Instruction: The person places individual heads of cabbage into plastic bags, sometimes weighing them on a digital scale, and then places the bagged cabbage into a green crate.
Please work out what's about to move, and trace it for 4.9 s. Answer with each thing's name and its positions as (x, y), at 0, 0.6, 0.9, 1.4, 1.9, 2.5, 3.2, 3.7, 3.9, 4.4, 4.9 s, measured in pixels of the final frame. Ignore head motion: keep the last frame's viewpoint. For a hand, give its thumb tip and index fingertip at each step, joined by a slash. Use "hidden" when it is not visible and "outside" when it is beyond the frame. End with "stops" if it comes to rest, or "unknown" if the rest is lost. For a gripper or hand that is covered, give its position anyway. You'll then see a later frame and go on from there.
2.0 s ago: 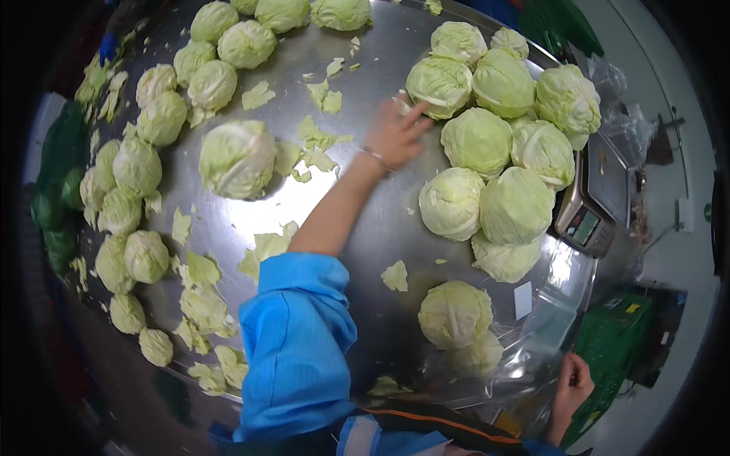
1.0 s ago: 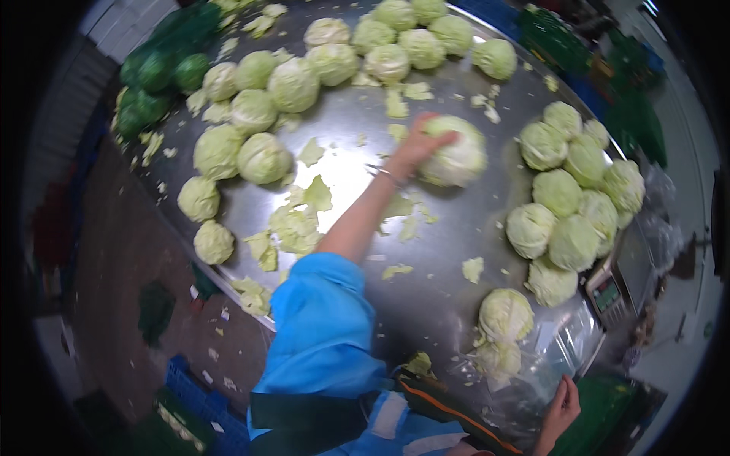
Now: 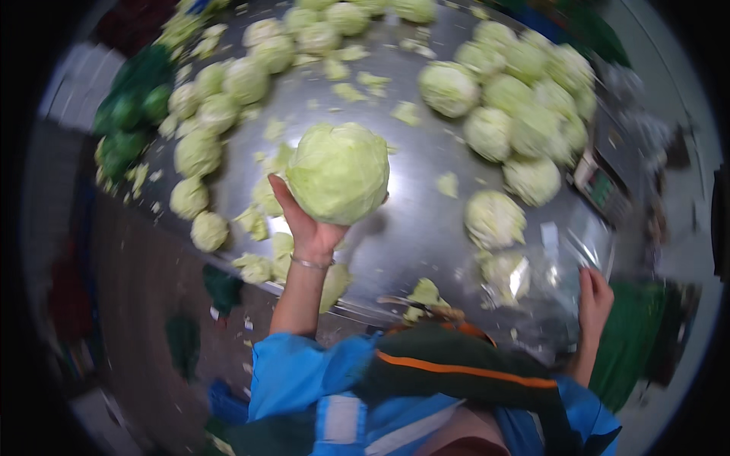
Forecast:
smooth green cabbage: (338, 172) (594, 322) (586, 313) (609, 294) (568, 296) (566, 305) (566, 305) (566, 305) (566, 305) (594, 295) (544, 345)
small pale cabbage: (505, 277) hidden hidden hidden (576, 254) (576, 265) (576, 265) (576, 265) (576, 265) hidden hidden
clear plastic bag: (530, 285) (596, 318) (606, 323) (630, 308) (581, 293) (576, 310) (570, 311) (571, 310) (572, 306) (614, 309) (559, 351)
left hand: (270, 176)/(329, 142) (576, 286)/(556, 291) (555, 287)/(535, 264) (585, 240)/(567, 242) (518, 286)/(513, 284) (517, 291)/(505, 287) (512, 304)/(506, 313) (514, 305)/(507, 314) (513, 316)/(499, 321) (563, 254)/(563, 259) (507, 295)/(498, 308)
right hand: (586, 275)/(585, 271) (590, 274)/(578, 269) (588, 265)/(577, 259) (632, 257)/(625, 248) (566, 309)/(566, 301) (518, 322)/(519, 313) (523, 359)/(526, 351) (509, 342)/(513, 338) (510, 421)/(512, 411) (605, 311)/(604, 307) (577, 315)/(569, 321)

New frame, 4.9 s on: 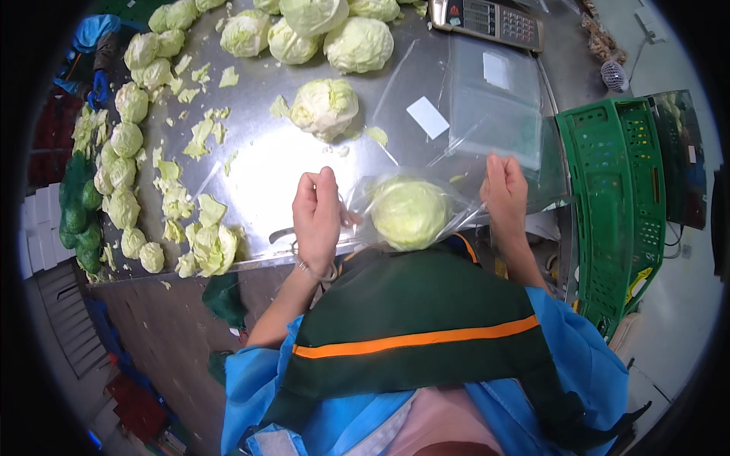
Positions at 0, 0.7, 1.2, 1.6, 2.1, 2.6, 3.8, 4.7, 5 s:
smooth green cabbage: (408, 212) (486, 150) (664, 131) (638, 131) (635, 117) stops
clear plastic bag: (411, 212) (466, 158) (657, 136) (634, 132) (634, 121) stops
light green cabbage: hidden hidden hidden hidden (155, 15) (212, 21) (363, 141) (337, 240) (352, 204)
clear plastic bag: hidden hidden (457, 165) (434, 162) (320, 151) (193, 183) (293, 199) (274, 201) (268, 200)
left hand: (326, 171)/(333, 191) (473, 179)/(470, 118) (450, 189)/(454, 171) (442, 188)/(444, 179) (203, 149)/(198, 150) (185, 197)/(162, 175) (264, 212)/(258, 210) (287, 229)/(284, 215) (285, 232)/(287, 211)
right hand: (493, 159)/(488, 172) (461, 198)/(492, 139) (652, 132)/(675, 145) (627, 131)/(635, 131) (382, 107)/(357, 83) (216, 39)/(214, 2) (441, 91)/(343, 100) (404, 181)/(317, 182) (399, 158)/(340, 165)

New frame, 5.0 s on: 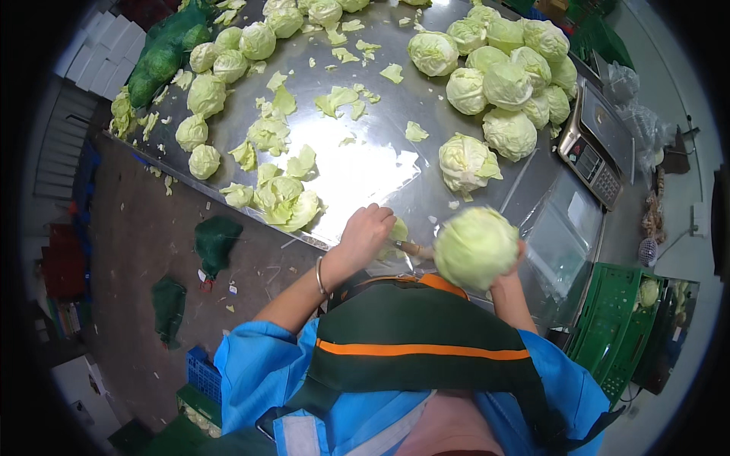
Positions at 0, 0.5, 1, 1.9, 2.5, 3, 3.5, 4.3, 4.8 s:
light green cabbage: (476, 249) (415, 215) (355, 162) (356, 125) (411, 145) (399, 145) (399, 145) (399, 145) (406, 153)
clear plastic bag: (371, 194) (373, 172) (346, 156) (363, 124) (400, 134) (394, 148) (401, 132) (411, 112) (428, 153)
crinkled pale cabbage: (192, 132) (192, 132) (192, 132) (192, 132) (192, 132) (190, 129) (369, 108) (241, 108) (351, 108)
pile of loose cabbage leaves: (283, 196) (283, 196) (283, 196) (283, 196) (266, 160) (262, 148) stops
left hand: (379, 231)/(393, 216) (392, 227)/(405, 190) (367, 180)/(367, 144) (314, 134)/(322, 84) (294, 173)/(296, 145) (196, 128)/(178, 124) (299, 80)/(364, 78) (207, 111)/(254, 78) (313, 62)/(377, 68)
right hand: (525, 238)/(470, 212) (424, 218)/(423, 210) (370, 168)/(389, 151) (425, 123)/(428, 130) (481, 116)/(480, 125) (441, 150)/(453, 118) (436, 121)/(438, 111) (405, 13)/(436, 21) (431, 128)/(432, 124)

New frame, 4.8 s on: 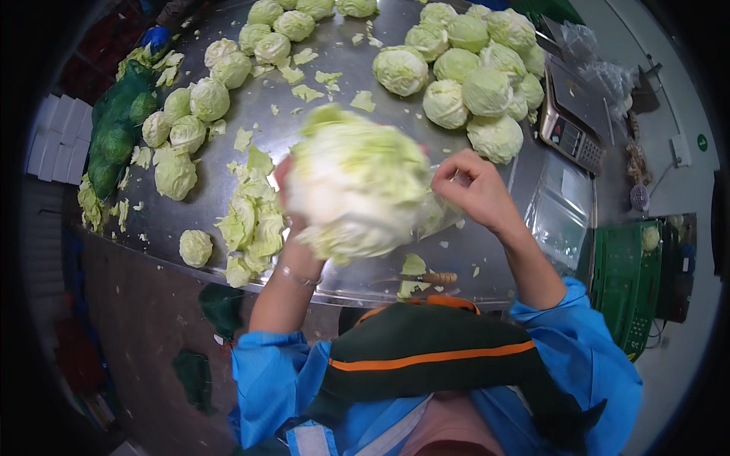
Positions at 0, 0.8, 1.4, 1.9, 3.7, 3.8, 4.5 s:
light green cabbage: (412, 201) (433, 219) (441, 218) (448, 217) hidden hidden hidden
clear plastic bag: (439, 205) (437, 220) (450, 222) (455, 217) (445, 223) (444, 218) (393, 166)
crinkled pale cabbage: (359, 188) (421, 315) (429, 212) (416, 322) (439, 229) (437, 225) (373, 157)
left hand: (302, 144)/(372, 131) (378, 263)/(443, 248) (399, 211)/(411, 219) (342, 345)/(401, 248) (415, 224)/(387, 196) (409, 219)/(384, 194) (343, 182)/(334, 173)
right hand: (440, 182)/(438, 175) (450, 202)/(446, 204) (463, 202)/(456, 205) (484, 207)/(483, 207) (481, 180)/(476, 183) (482, 181)/(477, 183) (465, 142)/(463, 150)

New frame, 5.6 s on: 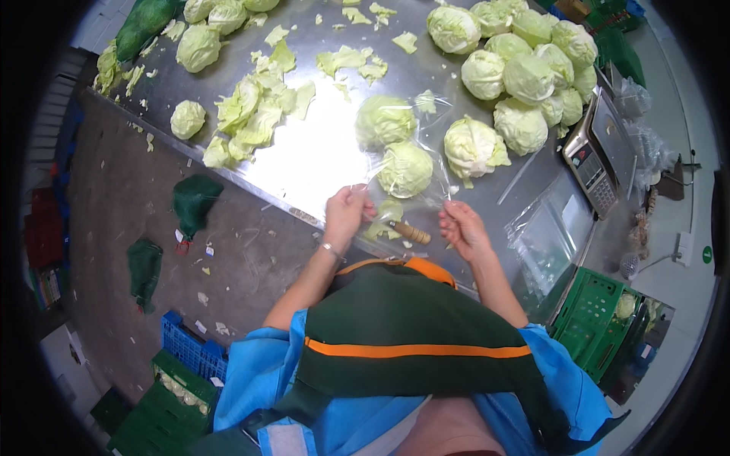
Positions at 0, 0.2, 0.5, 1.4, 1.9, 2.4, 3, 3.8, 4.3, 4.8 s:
clear plastic bag: (399, 165) (404, 172) (396, 170) (392, 178) (407, 207) (401, 196) (423, 162) (429, 177) (416, 182) (399, 226)
crinkled pale cabbage: (405, 170) (405, 170) (405, 170) (405, 170) (405, 170) (405, 170) (429, 164) (432, 175) (413, 190) (401, 226)
left hand: (366, 191)/(368, 193) (365, 211)/(368, 213) (366, 223)/(367, 231) (373, 235)/(378, 241) (389, 255)/(392, 261) (366, 268)/(374, 233) (351, 134)/(358, 118) (327, 137)/(301, 88) (376, 141)/(384, 111) (347, 196)/(349, 207)
right hand: (443, 203)/(442, 202) (451, 221)/(460, 207) (384, 244)/(381, 239) (402, 258)/(395, 247) (493, 310)/(491, 306) (480, 230)/(469, 221) (498, 147)/(491, 144) (501, 187)/(491, 176) (460, 228)/(459, 219) (480, 217)/(469, 225)

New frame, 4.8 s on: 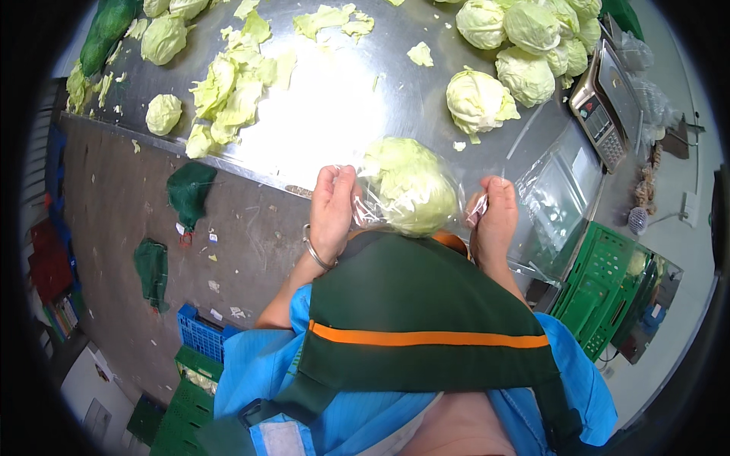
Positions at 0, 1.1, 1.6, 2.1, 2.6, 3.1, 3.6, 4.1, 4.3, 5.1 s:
light green cabbage: hidden (445, 196) (630, 268) hidden hidden hidden hidden hidden hidden hidden
clear plastic bag: (408, 192) (476, 157) (636, 291) (616, 260) hidden hidden hidden hidden hidden hidden
crinkled pale cabbage: (411, 192) (524, 130) (654, 314) (622, 257) hidden hidden hidden hidden hidden hidden
round pale cabbage: hidden hidden hidden hidden outside outside outside outside (340, 48) outside
clear plastic bag: hidden hidden hidden (553, 202) (535, 140) (315, 60) (256, 27) (298, 34) (322, 21) outside
left hand: (348, 166)/(352, 178) (475, 137)/(468, 137) (586, 254)/(608, 240) (543, 180)/(537, 179) (475, 159)/(483, 157) (245, 115)/(244, 87) (235, 71)/(238, 52) (303, 83)/(315, 54) (306, 80)/(320, 39) (222, 15)/outside
right hand: (497, 178)/(485, 186) (505, 173)/(487, 156) (637, 297)/(640, 292) (610, 256)/(612, 256) (656, 203)/(657, 196) outside outside outside (355, 44)/(358, 51) outside

